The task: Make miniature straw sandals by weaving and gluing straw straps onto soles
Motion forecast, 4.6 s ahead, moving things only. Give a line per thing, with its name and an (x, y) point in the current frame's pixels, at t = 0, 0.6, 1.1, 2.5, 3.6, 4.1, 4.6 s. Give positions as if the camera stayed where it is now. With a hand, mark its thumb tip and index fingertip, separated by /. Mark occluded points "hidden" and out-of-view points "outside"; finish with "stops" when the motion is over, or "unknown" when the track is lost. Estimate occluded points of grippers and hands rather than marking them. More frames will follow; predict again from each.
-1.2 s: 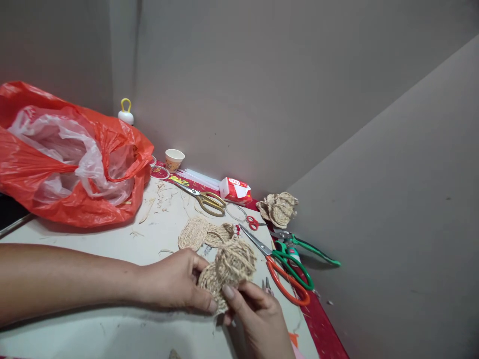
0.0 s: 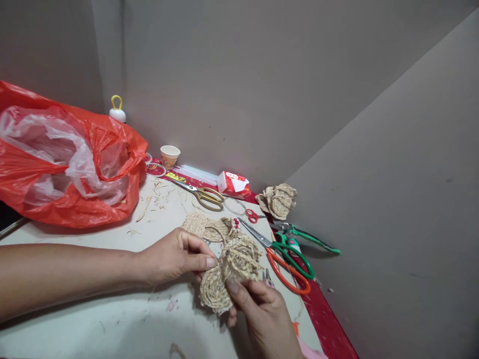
woven straw sandal with plain straps: (228, 275) (226, 270) (220, 269) (209, 274) (204, 281) (207, 284) (213, 307)
left hand: (222, 264)/(216, 271) (222, 259)/(216, 264) (219, 259)/(212, 265) (204, 268)/(204, 260) (216, 263)/(218, 254) (223, 262)/(215, 261) (226, 275)/(222, 276)
right hand: (226, 280)/(227, 302) (226, 275)/(229, 296) (226, 275)/(223, 289) (268, 258)/(261, 254) (249, 261)/(243, 257) (258, 258)/(252, 255) (226, 283)/(224, 267)

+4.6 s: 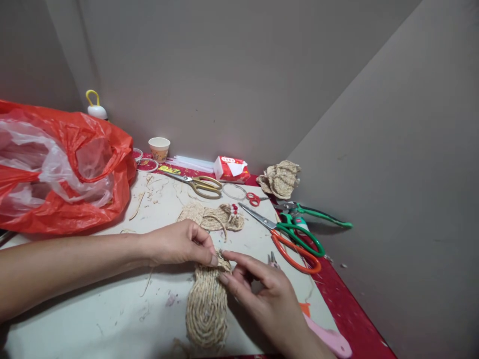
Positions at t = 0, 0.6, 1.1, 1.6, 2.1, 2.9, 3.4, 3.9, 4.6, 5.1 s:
woven straw sandal with plain straps: (208, 301) (208, 306) (218, 268) (217, 275) (216, 282) (216, 282) (216, 282) (217, 283) (217, 281) (219, 287)
short curved straw cord: (217, 219) (217, 219) (217, 219) (217, 219) (217, 219) (217, 219) (215, 209) (238, 251) (240, 266) (252, 272)
left hand: (221, 266)/(217, 267) (218, 267)/(213, 271) (218, 232)/(213, 239) (217, 236)/(212, 243) (207, 220)/(200, 230) (205, 217)/(206, 221) (213, 210)/(217, 214) (230, 243)/(233, 244) (230, 254)/(233, 241) (220, 274)/(232, 249)
right hand: (224, 274)/(220, 258) (224, 277)/(221, 269) (236, 260)/(241, 261) (240, 261)/(242, 258) (252, 253)/(256, 270) (263, 251)/(263, 241) (255, 243)/(255, 234) (240, 257)/(239, 265) (240, 270)/(241, 277) (235, 269)/(241, 275)

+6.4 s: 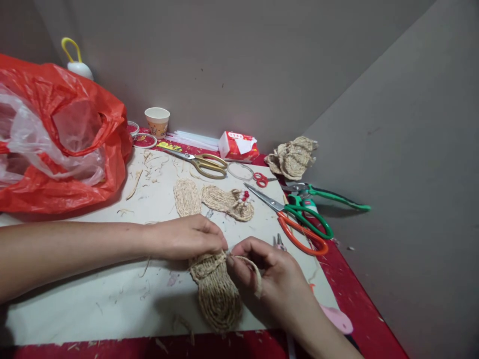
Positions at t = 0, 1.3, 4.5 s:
woven straw sandal with plain straps: (216, 288) (210, 300) (210, 286)
short curved straw cord: (253, 265) (234, 251) (215, 236)
left hand: (222, 256)/(230, 261) (216, 273)/(229, 262) (217, 231)/(225, 239)
right hand: (230, 260)/(234, 268) (231, 262)/(226, 253) unknown

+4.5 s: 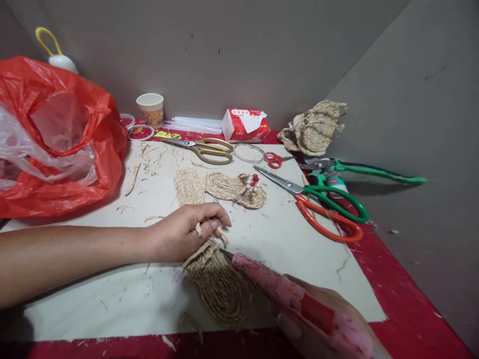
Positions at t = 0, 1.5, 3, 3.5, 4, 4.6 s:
pink hot glue gun: hidden (298, 312) (307, 309) (300, 299) (293, 290) (351, 249)

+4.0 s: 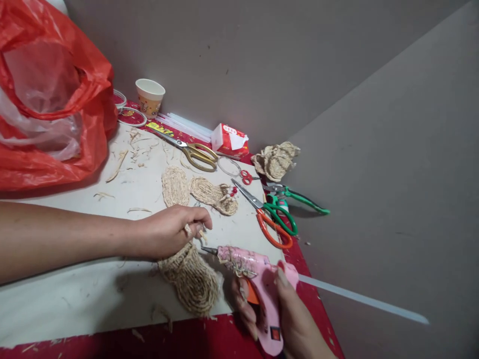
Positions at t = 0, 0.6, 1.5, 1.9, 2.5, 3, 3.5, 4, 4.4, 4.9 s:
pink hot glue gun: (262, 279) (298, 250) (300, 246) (291, 237) (303, 238) (311, 253) (310, 257) (317, 264) (370, 290) (285, 238)
right hand: (271, 267)/(243, 309) (293, 284)/(278, 255) (315, 285)/(301, 260) (295, 272)/(284, 243) (305, 271)/(294, 247) (322, 294)/(303, 256) (321, 301)/(311, 262) (320, 304)/(311, 269) (349, 299)/(330, 277) (263, 226)/(252, 231)

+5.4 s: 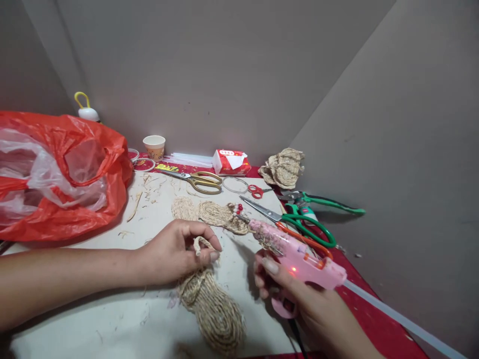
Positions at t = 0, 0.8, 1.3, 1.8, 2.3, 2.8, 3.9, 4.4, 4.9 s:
short curved straw cord: (204, 242) (210, 252) (210, 252) (210, 252) (210, 252) (210, 252) (210, 252) (210, 252) (199, 256)
pink hot glue gun: (301, 262) (327, 252) (333, 256) (338, 255) (342, 255) (349, 261) (331, 262) (323, 265) (316, 268)
straw sandal with red flower decoration: (225, 217) (225, 217) (225, 217) (228, 216) (230, 193) (234, 190) stops
right hand: (264, 258)/(255, 270) (304, 240)/(286, 254) (309, 238)/(289, 253) unknown

